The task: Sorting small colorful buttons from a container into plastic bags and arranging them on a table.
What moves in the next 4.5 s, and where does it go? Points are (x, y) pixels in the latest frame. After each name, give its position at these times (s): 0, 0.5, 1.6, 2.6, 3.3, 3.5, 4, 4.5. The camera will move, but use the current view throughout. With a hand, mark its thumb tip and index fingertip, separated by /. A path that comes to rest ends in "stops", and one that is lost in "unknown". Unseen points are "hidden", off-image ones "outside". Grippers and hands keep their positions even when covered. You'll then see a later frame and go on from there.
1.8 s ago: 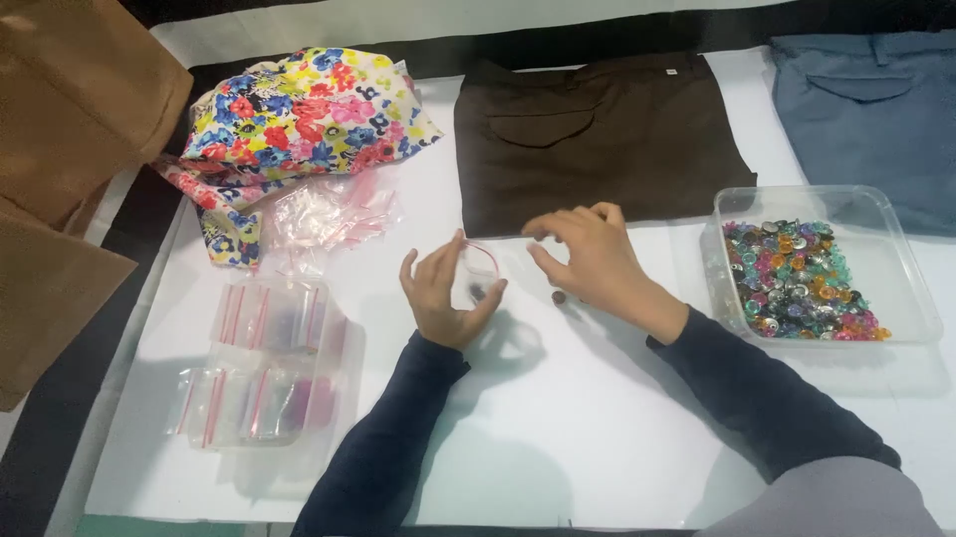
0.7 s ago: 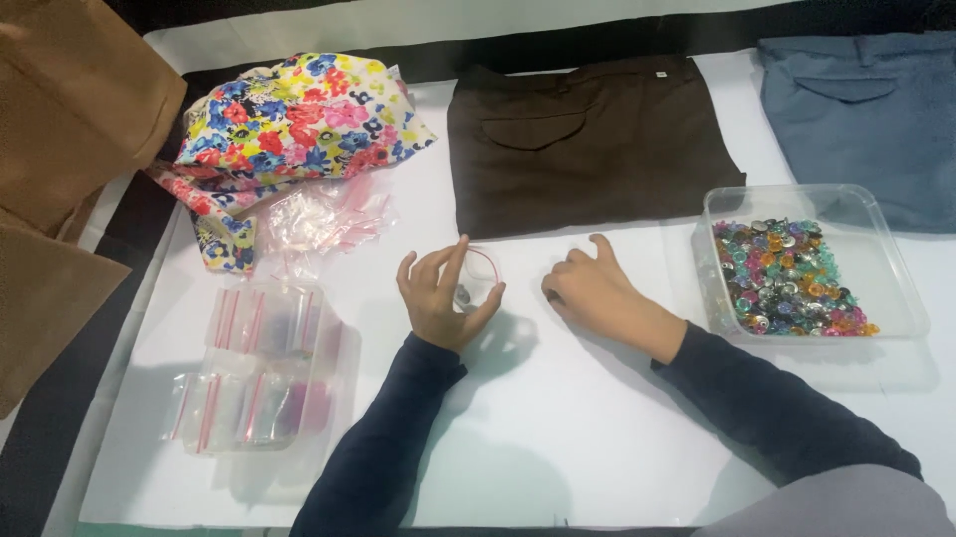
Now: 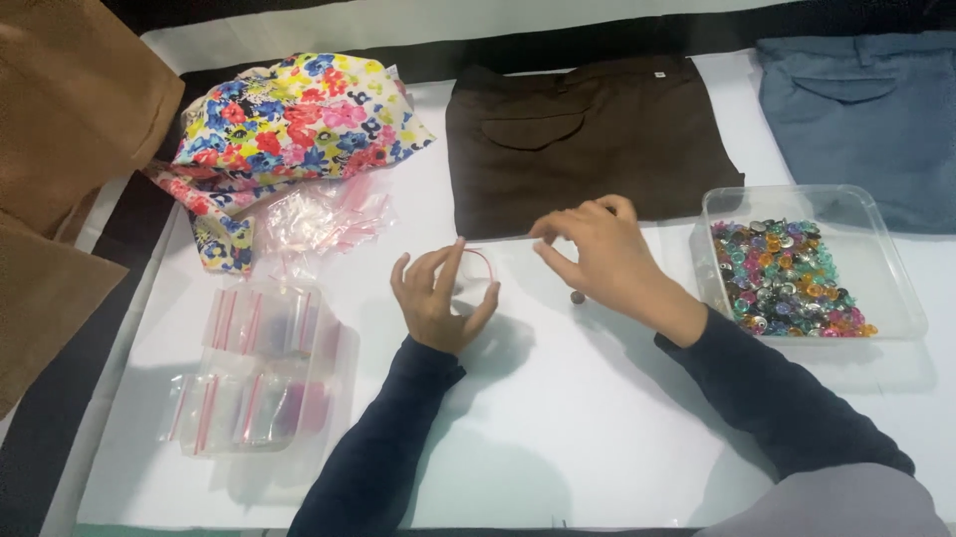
small zip bag of dark buttons: (471, 282) (503, 297) (514, 307) (501, 299) (504, 301) (516, 307) (510, 293) (512, 263)
left hand: (496, 281)/(464, 240) (524, 306)/(511, 256) (542, 320)/(519, 267) (527, 306)/(498, 258) (529, 306)/(503, 258) (543, 317)/(516, 268) (541, 314)/(494, 252) (512, 283)/(517, 271)
right hand: (539, 247)/(536, 235) (543, 249)/(543, 238) (532, 295)/(527, 281) (517, 274)/(516, 267) (552, 273)/(554, 263) (521, 291)/(520, 280) (530, 276)/(523, 276) (531, 280)/(529, 262)

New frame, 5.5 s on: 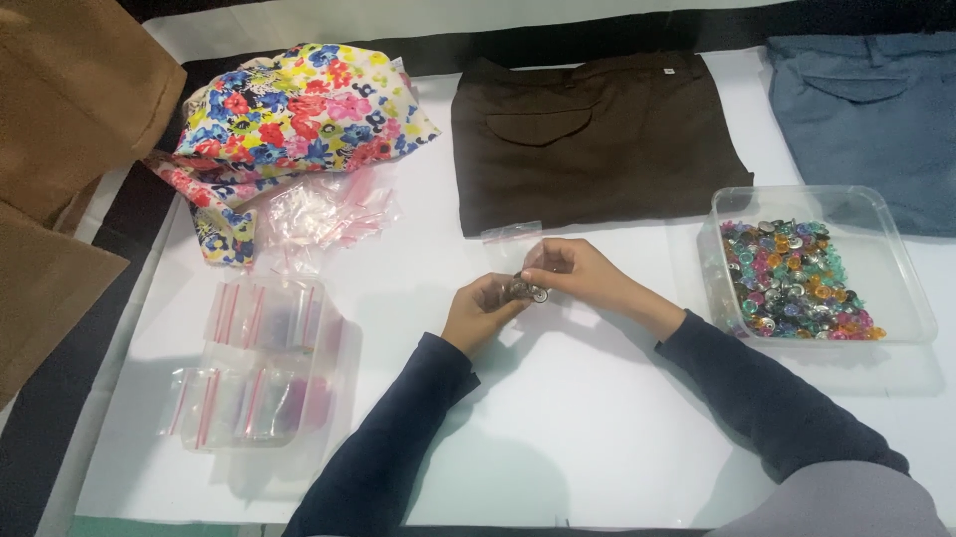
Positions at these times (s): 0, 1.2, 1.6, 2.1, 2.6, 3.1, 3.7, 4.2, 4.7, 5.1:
small zip bag of dark buttons: (520, 267) (528, 257) (537, 267) (545, 282) (532, 287) (521, 266) (517, 269) (526, 276) (532, 286) (533, 282)
left hand: (528, 302)/(524, 283) (519, 283)/(518, 271) (523, 290)/(524, 279) (531, 293)/(531, 280) (527, 295)/(523, 291) (525, 290)/(519, 272) (521, 289)/(520, 281) (536, 309)/(528, 274) (537, 310)/(529, 297) (547, 305)/(539, 283)
right hand: (522, 279)/(521, 275) (525, 276)/(523, 268) (524, 278)/(520, 267) (530, 292)/(522, 283) (527, 290)/(522, 277) (530, 305)/(527, 285) (533, 302)/(523, 281) (544, 286)/(533, 281) stops

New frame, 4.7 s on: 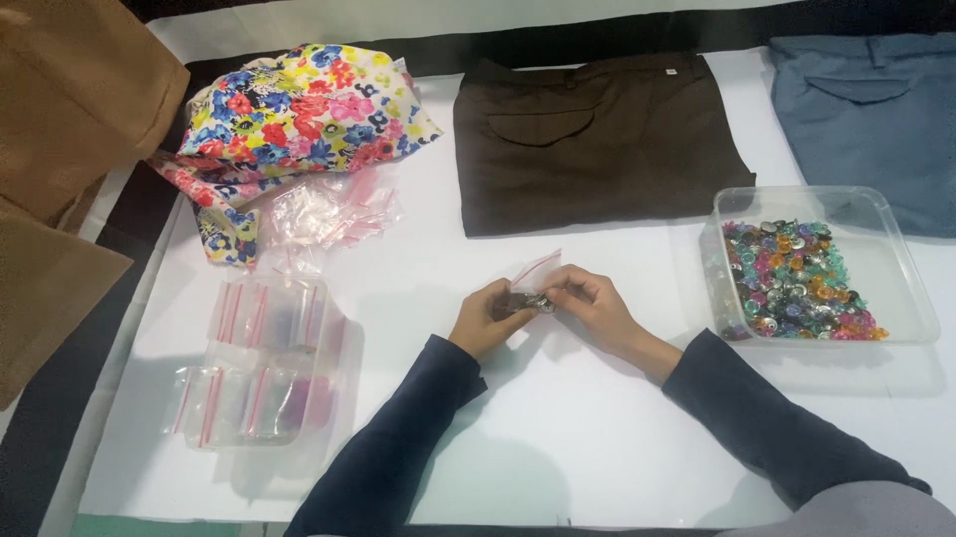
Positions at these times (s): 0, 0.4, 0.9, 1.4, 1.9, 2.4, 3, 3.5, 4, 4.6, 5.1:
left hand: (537, 311)/(529, 298) (547, 306)/(539, 284) (539, 302)/(536, 288) (537, 310)/(528, 277) (533, 294)/(533, 283) (533, 300)/(523, 295) (534, 306)/(531, 283) (530, 300)/(527, 278) (545, 319)/(535, 282) (531, 315)/(525, 290) (536, 321)/(536, 293)
right hand: (546, 290)/(536, 292) (547, 289)/(535, 286) (546, 291)/(537, 280) (544, 298)/(534, 280) (544, 301)/(536, 283) (543, 296)/(533, 289) (546, 288)/(536, 274) (543, 288)/(535, 287) (535, 294)/(532, 289) (540, 307)/(536, 300) (540, 312)/(534, 305)

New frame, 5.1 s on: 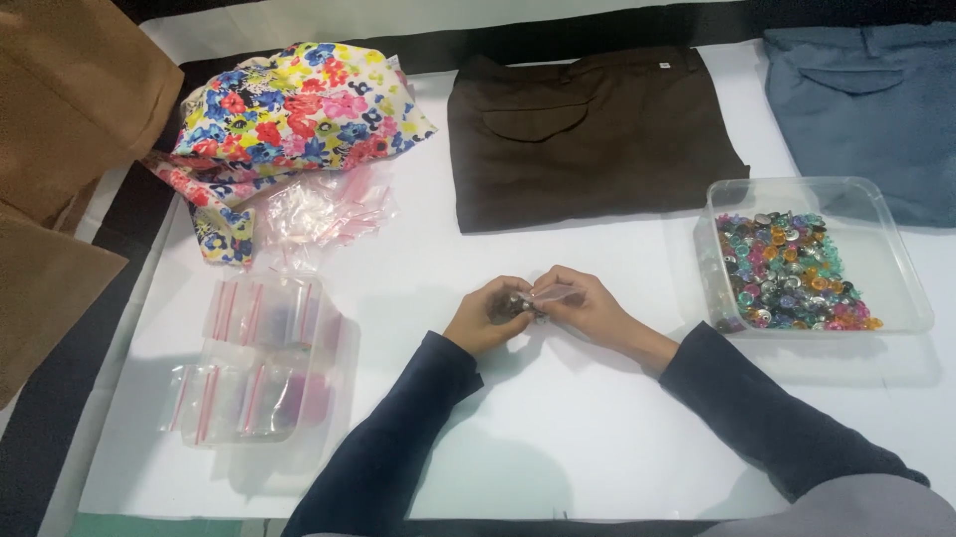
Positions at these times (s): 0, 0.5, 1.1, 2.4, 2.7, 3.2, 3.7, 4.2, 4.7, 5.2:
small zip bag of dark buttons: (538, 298) (539, 279) (535, 286) (533, 310) (535, 310) (535, 313) (534, 323) (538, 321) (532, 315) (533, 310)
left hand: (533, 318)/(532, 289) (540, 302)/(531, 284) (522, 285)/(524, 280) (514, 285)/(512, 287) (516, 284)/(513, 289) (519, 287)/(517, 285) (533, 295)/(530, 294) (526, 289)/(523, 290) (514, 281)/(513, 284) (510, 279)/(509, 280)
right hand: (536, 308)/(530, 301) (546, 275)/(531, 286) (541, 290)/(532, 285) (552, 277)/(549, 280) (556, 275)/(553, 280) (546, 288)/(544, 280) (536, 296)/(533, 291) (545, 289)/(540, 289) (550, 283)/(547, 286) (557, 279)/(552, 282)

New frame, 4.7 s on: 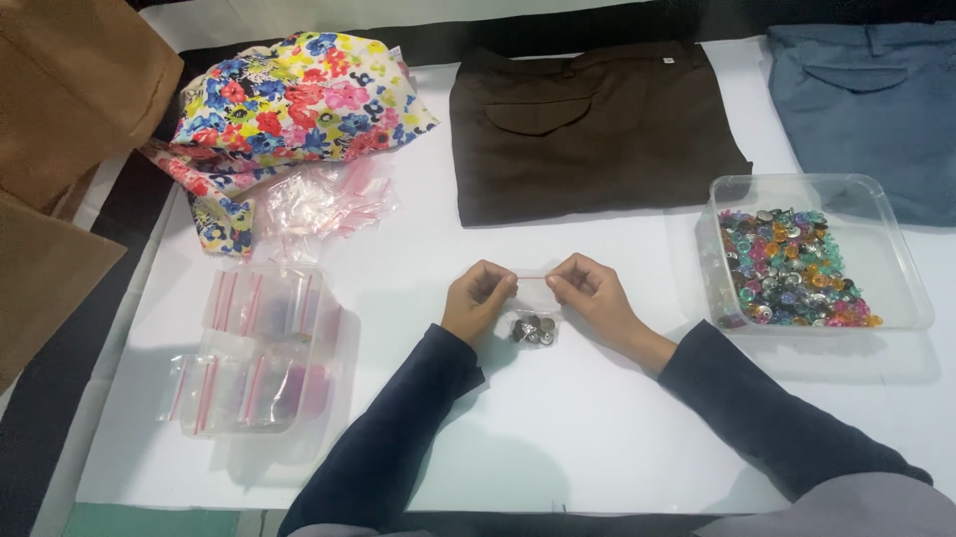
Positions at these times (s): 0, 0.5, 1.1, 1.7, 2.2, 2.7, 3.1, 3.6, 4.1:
small zip bag of dark buttons: (532, 310) (533, 305) (531, 312) (532, 321) (526, 318) (390, 317) (315, 288) (356, 272) (407, 255)
clear organizer box with filled zip bags: (261, 349) (261, 349) (261, 349) (261, 349) (261, 349) (261, 349) (258, 339) (363, 314) (380, 298)
left hand: (514, 276)/(513, 279) (510, 274)/(509, 275) (526, 285)/(525, 284) (534, 288)/(529, 289) (512, 287)/(507, 289) (383, 318)/(353, 308) (323, 344)/(318, 346) (411, 362)/(402, 354) (418, 333)/(421, 306)
right hand: (550, 278)/(546, 281) (557, 274)/(551, 277) (541, 286)/(538, 283) (537, 293)/(533, 289) (538, 289)/(533, 289) (405, 281)/(401, 280) (338, 259)/(329, 253) (376, 222)/(371, 222) (433, 217)/(426, 213)

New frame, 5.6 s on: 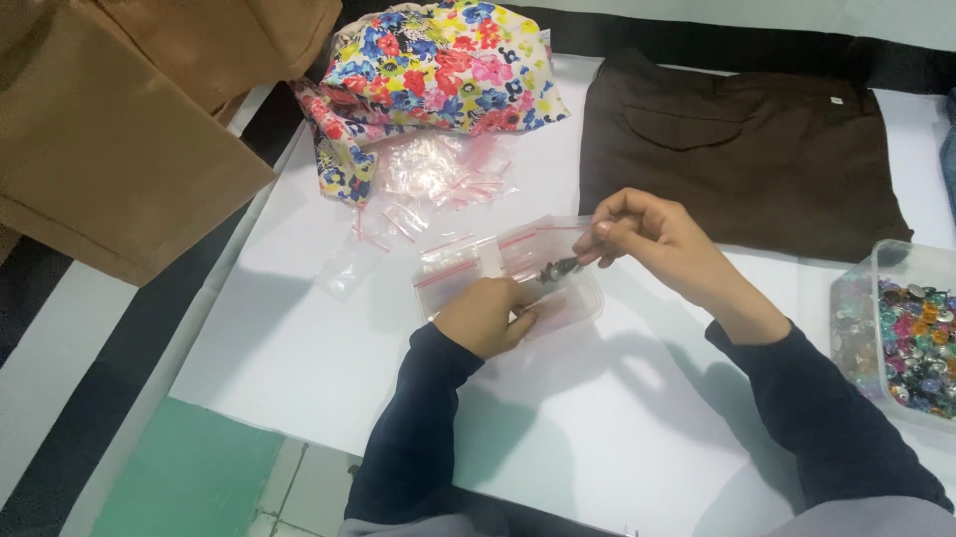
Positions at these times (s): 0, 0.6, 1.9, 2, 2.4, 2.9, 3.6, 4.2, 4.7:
small zip bag of dark buttons: (559, 258) (547, 282) (548, 291) (548, 291) (548, 301) (553, 306) (543, 300) stops
left hand: (535, 314)/(535, 310) (551, 310)/(531, 268) (545, 302)/(544, 280) (541, 305)/(541, 283) (509, 312)/(501, 279) (524, 287)/(523, 282) (524, 293)/(526, 279) (505, 289)/(509, 252) (519, 285)/(523, 276)
right hand: (598, 227)/(584, 227) (572, 260)/(561, 260) (579, 309)/(568, 295) (586, 315)/(571, 299) (581, 298)/(558, 262) (579, 305)/(564, 293) (569, 298)/(549, 276) (576, 306)/(558, 290) (576, 294)/(562, 272)

